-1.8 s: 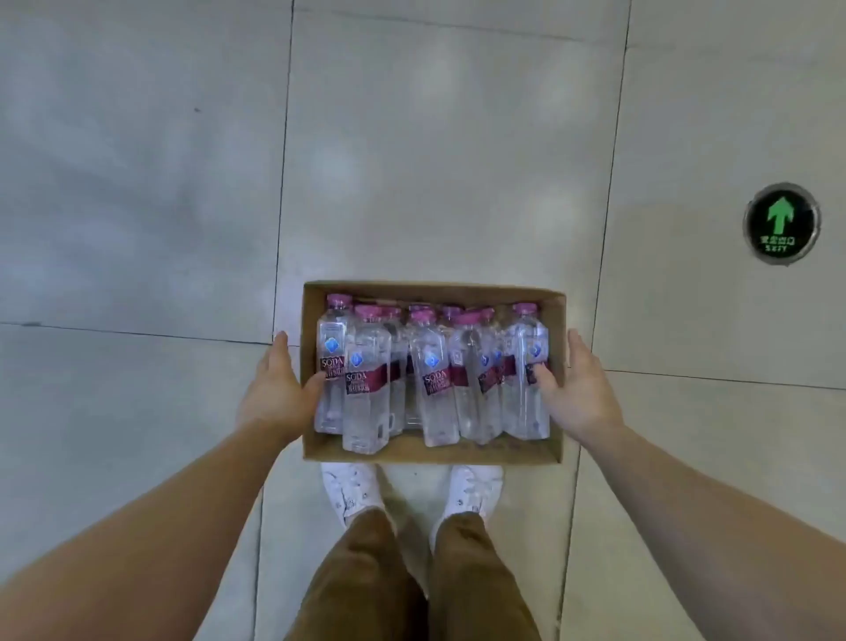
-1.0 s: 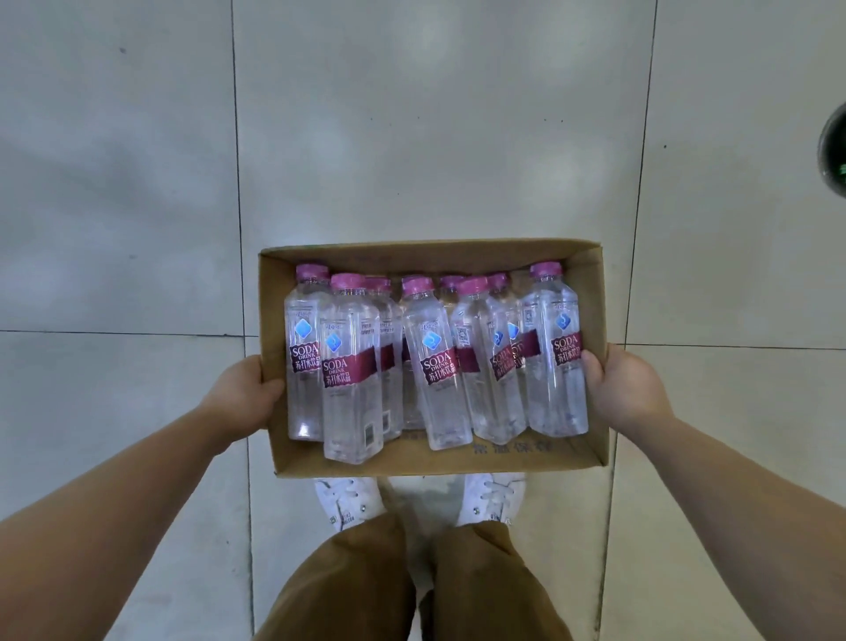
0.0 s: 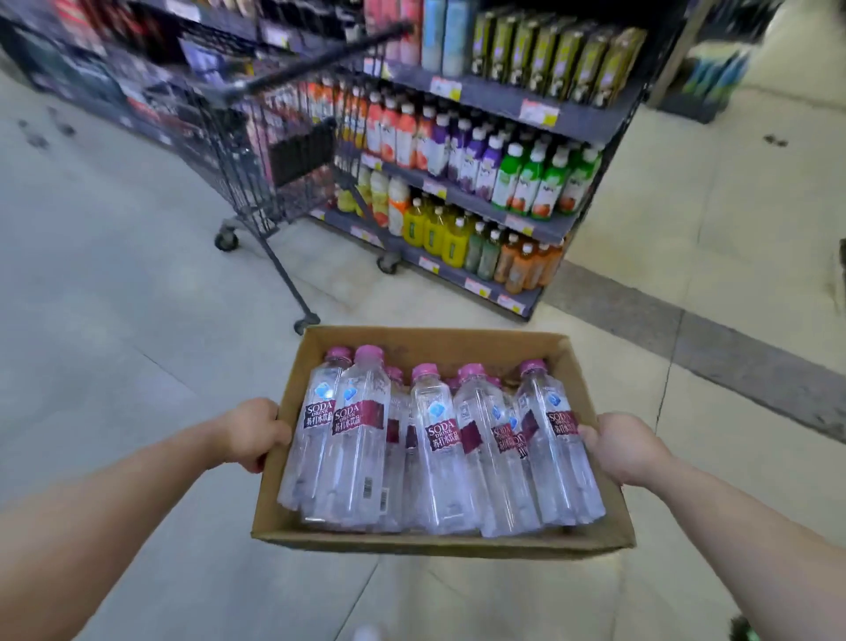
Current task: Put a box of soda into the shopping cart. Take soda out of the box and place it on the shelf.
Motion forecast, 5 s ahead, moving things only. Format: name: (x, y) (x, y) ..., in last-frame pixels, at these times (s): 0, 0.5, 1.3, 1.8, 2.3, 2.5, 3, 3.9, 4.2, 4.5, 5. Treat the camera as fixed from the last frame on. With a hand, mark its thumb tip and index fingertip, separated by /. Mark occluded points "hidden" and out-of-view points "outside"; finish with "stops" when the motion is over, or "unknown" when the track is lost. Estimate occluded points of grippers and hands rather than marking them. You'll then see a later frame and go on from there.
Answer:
open cardboard box: (439, 443) (108, 188) outside outside outside outside (212, 72) (232, 120) stops
clear soda bottle with pink cap: (354, 439) (354, 439) (354, 439) (354, 439) (354, 439) (354, 439) (354, 439) (354, 439) (354, 439) (221, 119) (201, 104)
clear soda bottle with pink cap: (440, 449) (440, 449) (440, 449) (440, 449) (440, 449) (440, 449) (440, 449) (440, 449) (440, 449) (440, 449) (231, 116)
left hand: (273, 443)/(274, 443) outside outside outside outside outside (186, 69)/(184, 72) (207, 107)/(209, 111) (210, 104)/(213, 110) (208, 110)/(216, 115) (202, 99)/(210, 110)
right hand: (579, 425)/(600, 451) (297, 150)/(310, 162) outside outside outside outside/(207, 7) (258, 91)/(246, 91) (267, 139)/(280, 144) (219, 109)/(232, 121) (212, 114)/(231, 135) (211, 116)/(224, 120)

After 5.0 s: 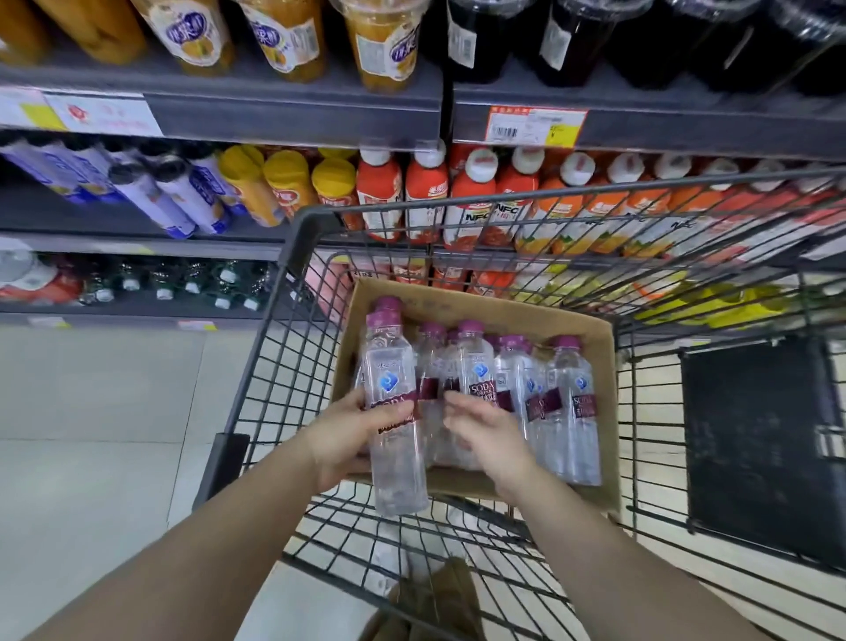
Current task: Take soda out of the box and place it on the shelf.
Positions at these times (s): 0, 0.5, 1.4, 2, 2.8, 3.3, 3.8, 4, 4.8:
clear soda bottle with pink cap: (393, 407) (374, 403) hidden hidden hidden hidden hidden hidden hidden
left hand: (415, 411)/(405, 397) (403, 420)/(386, 391) unknown
right hand: (441, 423)/(442, 395) (454, 422)/(487, 407) unknown

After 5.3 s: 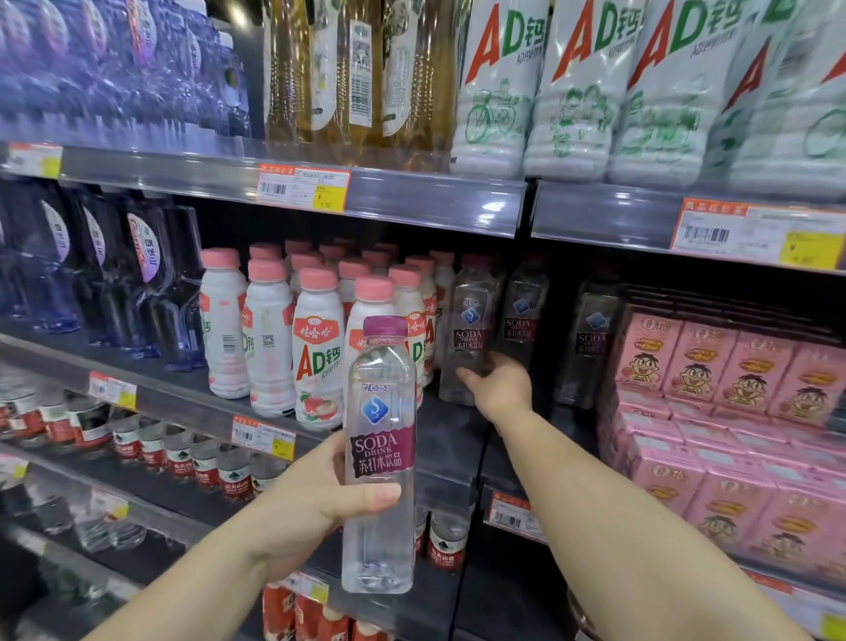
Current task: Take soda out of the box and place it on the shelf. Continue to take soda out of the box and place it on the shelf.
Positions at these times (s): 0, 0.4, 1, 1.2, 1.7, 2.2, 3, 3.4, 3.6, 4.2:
clear soda bottle with pink cap: (379, 456) (454, 409) (513, 340) (508, 338) (508, 327) stops
left hand: (400, 507)/(396, 436) (475, 456)/(468, 407) (459, 450)/(458, 411) (442, 455)/(445, 422) (459, 450)/(463, 421) (826, 543)/(786, 480) unknown
right hand: (457, 368)/(477, 357) (441, 480)/(442, 419) (498, 379)/(531, 345) (493, 375)/(529, 338) (486, 378)/(531, 349) outside unknown

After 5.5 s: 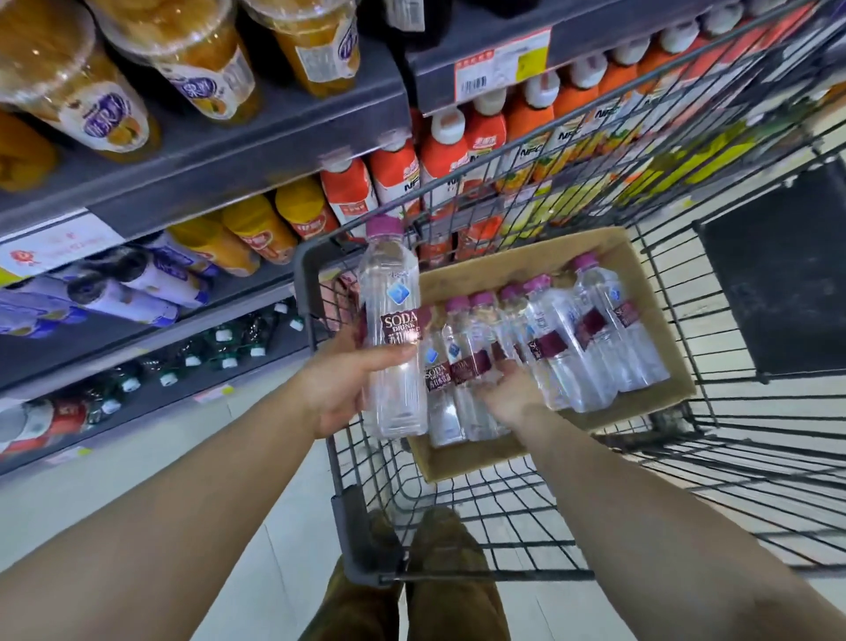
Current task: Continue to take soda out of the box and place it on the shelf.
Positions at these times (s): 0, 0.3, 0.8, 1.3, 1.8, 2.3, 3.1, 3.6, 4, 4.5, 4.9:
clear soda bottle with pink cap: (393, 329) (397, 338) (375, 366) hidden hidden hidden hidden hidden hidden hidden hidden
left hand: (422, 359)/(400, 323) (423, 371)/(403, 334) (403, 401)/(370, 342) unknown
right hand: (473, 384)/(494, 364) (466, 398)/(491, 376) (480, 437)/(461, 389) unknown

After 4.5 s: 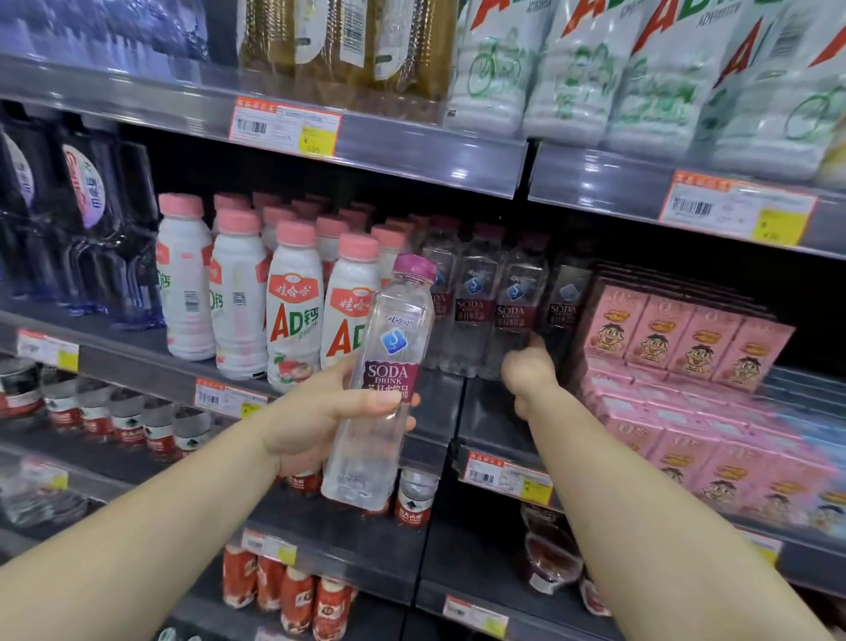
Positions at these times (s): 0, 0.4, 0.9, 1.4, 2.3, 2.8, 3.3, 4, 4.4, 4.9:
clear soda bottle with pink cap: (382, 383) (475, 335) (543, 337) (560, 337) (587, 328) (602, 326) (589, 330) (593, 344) stops
clear soda bottle with pink cap: (516, 308) (562, 284) (562, 284) (562, 284) (562, 284) (562, 284) (562, 284) (531, 344) (549, 333) (539, 311)
left hand: (405, 413)/(405, 366) (478, 363)/(466, 326) (511, 368)/(511, 329) (517, 396)/(506, 380) (538, 392)/(522, 369) (505, 361)/(499, 349) (523, 394)/(504, 374) (539, 391)/(510, 387) (548, 383)/(510, 387) (545, 388)/(514, 374)
right hand: (515, 361)/(525, 332) (470, 334)/(466, 316) (508, 381)/(539, 336) (568, 337)/(577, 317) (577, 342)/(587, 330) (600, 268)/(626, 252) (531, 248)/(531, 230) (522, 233)/(523, 234) (507, 344)/(493, 290) (536, 240)/(534, 225)

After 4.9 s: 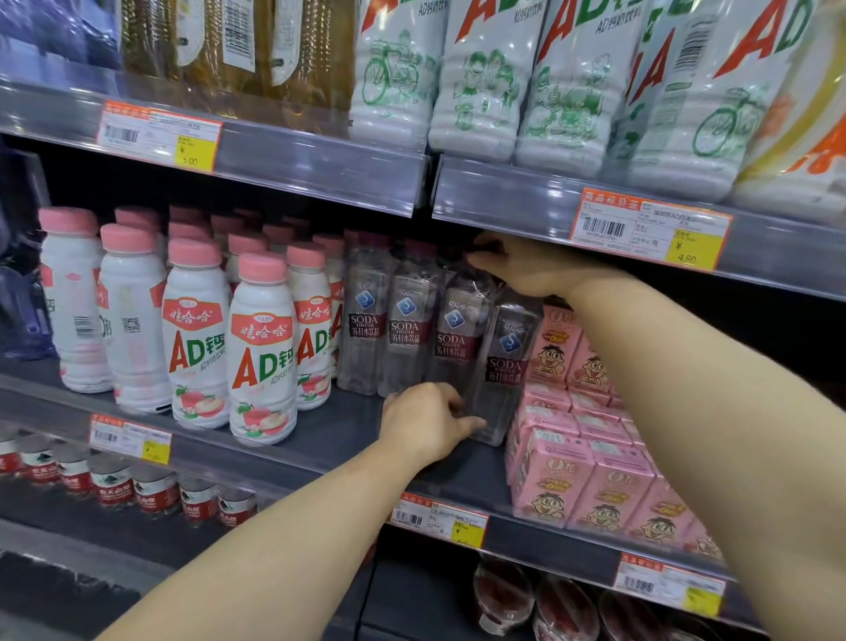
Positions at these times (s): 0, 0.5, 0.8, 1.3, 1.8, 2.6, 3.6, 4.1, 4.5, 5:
clear soda bottle with pink cap: (504, 369) (509, 368) (510, 374) (506, 372) (499, 368) (537, 375) hidden hidden hidden hidden
left hand: (484, 415)/(455, 400) (485, 416)/(457, 405) (483, 418)/(458, 405) (480, 413)/(451, 407) (477, 416)/(451, 411) (811, 556)/(741, 451) outside outside outside outside
right hand: (469, 258)/(470, 242) (465, 287)/(465, 244) (458, 301)/(469, 226) (501, 333)/(535, 249) (497, 340)/(540, 245) outside outside outside unknown

